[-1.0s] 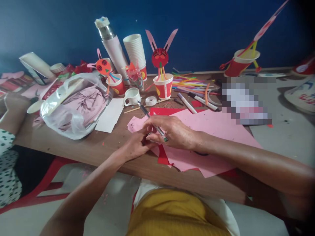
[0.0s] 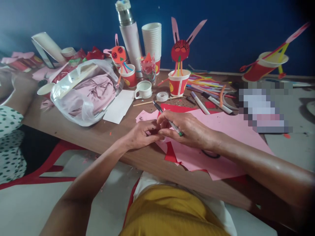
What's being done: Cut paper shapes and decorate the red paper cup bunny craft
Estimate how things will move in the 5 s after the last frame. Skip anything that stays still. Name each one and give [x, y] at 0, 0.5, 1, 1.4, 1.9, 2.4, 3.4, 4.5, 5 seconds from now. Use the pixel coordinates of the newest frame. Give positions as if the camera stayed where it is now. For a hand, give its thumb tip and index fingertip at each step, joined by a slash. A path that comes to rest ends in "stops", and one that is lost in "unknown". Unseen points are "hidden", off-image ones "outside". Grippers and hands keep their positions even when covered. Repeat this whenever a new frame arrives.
pen with black grip: [168, 119] [170, 120] [181, 111] [174, 103] [157, 109] [154, 108] [167, 113] [184, 156] [175, 160]
right hand: [163, 132]/[158, 126] [164, 132]/[160, 125] [170, 115]/[164, 112] [168, 102]/[170, 111] [153, 111]/[157, 121] [151, 117]/[162, 124] [164, 118]/[168, 126] [177, 157]/[173, 154] [168, 160]/[167, 157]

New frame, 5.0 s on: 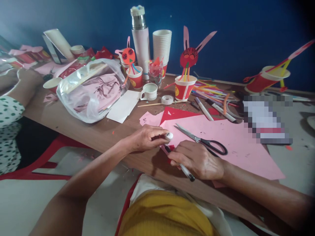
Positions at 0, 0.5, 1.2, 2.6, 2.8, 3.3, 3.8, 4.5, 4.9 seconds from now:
white glue stick: [169, 136] [170, 136] [169, 136] [168, 137] [168, 137] [161, 123] [163, 120] [165, 127] [168, 127]
pen with black grip: [179, 163] [176, 166] [191, 146] [160, 115] [168, 110] [226, 118] [210, 132] [207, 133] [207, 133]
left hand: [168, 141]/[170, 140] [169, 142]/[171, 139] [168, 141]/[170, 141] [166, 141]/[170, 137] [167, 141]/[169, 138] [158, 121]/[159, 122] [161, 120]/[161, 116] [165, 127]/[166, 128] [169, 130]/[169, 131]
right hand: [173, 163]/[171, 160] [170, 165]/[170, 162] [185, 147]/[180, 147] [157, 121]/[163, 130] [166, 107]/[166, 119] [222, 120]/[212, 116] [205, 137]/[198, 131] [203, 138]/[196, 133] [202, 139]/[195, 134]

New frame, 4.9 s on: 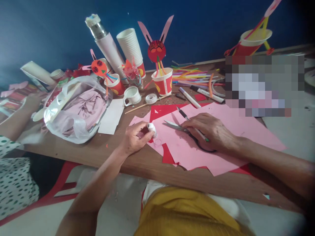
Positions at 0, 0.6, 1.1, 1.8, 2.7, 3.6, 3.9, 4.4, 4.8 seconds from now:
pen with black grip: [193, 125] [200, 125] [178, 141] [166, 153] [174, 149] [173, 127] [166, 117] [150, 111] [142, 108]
right hand: [190, 131]/[182, 128] [194, 128]/[184, 122] [172, 144]/[168, 142] [163, 150]/[164, 155] [170, 150]/[167, 151] [167, 130]/[166, 132] [162, 120]/[163, 124] [147, 119]/[152, 120] [142, 121]/[146, 118]

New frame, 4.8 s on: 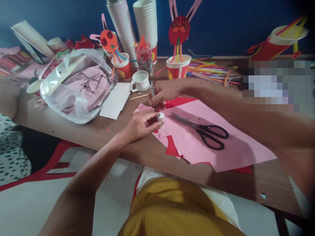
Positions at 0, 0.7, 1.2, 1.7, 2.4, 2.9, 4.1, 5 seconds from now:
white glue stick: [161, 117] [161, 117] [161, 118] [145, 103] [140, 98] [136, 97] [147, 87] [160, 95]
pen with black grip: [153, 94] [145, 97] [155, 92] [213, 102] [207, 113] [212, 106] [216, 106] [212, 86]
left hand: [162, 123]/[161, 121] [162, 122]/[163, 118] [161, 124]/[162, 119] [144, 104]/[144, 102] [139, 102]/[139, 95] [135, 99]/[136, 95] [150, 90]/[149, 86] [178, 88]/[177, 90]
right hand: [151, 108]/[156, 105] [148, 110]/[154, 110] [152, 101]/[157, 101] [204, 104]/[196, 104] [203, 137]/[199, 117] [205, 127]/[203, 110] [219, 116]/[215, 106] [208, 96]/[201, 104]

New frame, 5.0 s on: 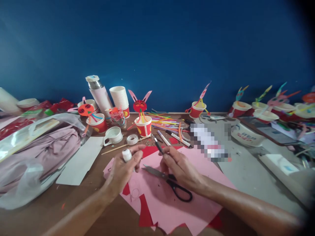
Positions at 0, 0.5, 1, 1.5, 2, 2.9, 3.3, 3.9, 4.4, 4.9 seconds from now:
white glue stick: [128, 157] [126, 158] [127, 159] [132, 163] [132, 162] [130, 158] [119, 148] [130, 169] stops
pen with black grip: [162, 151] [139, 162] [136, 167] [141, 173] [139, 172] [144, 156] [144, 149] [147, 153] stops
left hand: [142, 151]/[143, 149] [140, 154]/[142, 159] [142, 157]/[141, 161] [148, 164]/[145, 167] [147, 164]/[144, 168] [143, 157]/[143, 156] [129, 145]/[128, 144] [132, 159]/[147, 164] [130, 156]/[143, 166] [132, 157]/[144, 168]
right hand: [164, 155]/[162, 161] [156, 140]/[157, 144] [158, 143]/[159, 144] [159, 139]/[161, 142] [153, 146]/[157, 147] [155, 144]/[157, 146] [158, 142]/[158, 143] [141, 169]/[136, 197] [140, 170]/[134, 183] [137, 177]/[133, 167]

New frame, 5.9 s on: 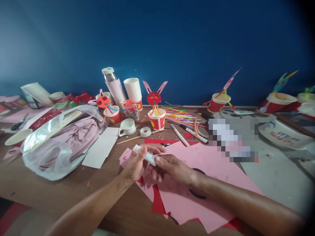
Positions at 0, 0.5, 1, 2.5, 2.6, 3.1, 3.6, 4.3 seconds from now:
white glue stick: [145, 155] [148, 155] [148, 155] [130, 138] [131, 138] [130, 138] [133, 143] [133, 143]
black-handled scissors: [195, 182] [195, 182] [195, 182] [195, 182] [195, 182] [188, 181] [190, 184] [200, 192]
large pink paper sheet: [204, 182] [204, 182] [204, 182] [204, 182] [204, 182] [204, 182] [204, 182] [204, 196]
left hand: [145, 145]/[156, 153] [148, 145]/[158, 152] [149, 146]/[158, 153] [140, 137]/[136, 135] [139, 138]/[135, 134] [141, 141]/[134, 130] [134, 169]/[134, 165] [140, 168]/[137, 171]
right hand: [155, 158]/[153, 178] [156, 154]/[156, 176] [156, 156]/[152, 173] [183, 154]/[183, 158] [189, 165]/[188, 166] [195, 179]/[192, 176] [197, 180]/[192, 176] [197, 186]/[186, 181]

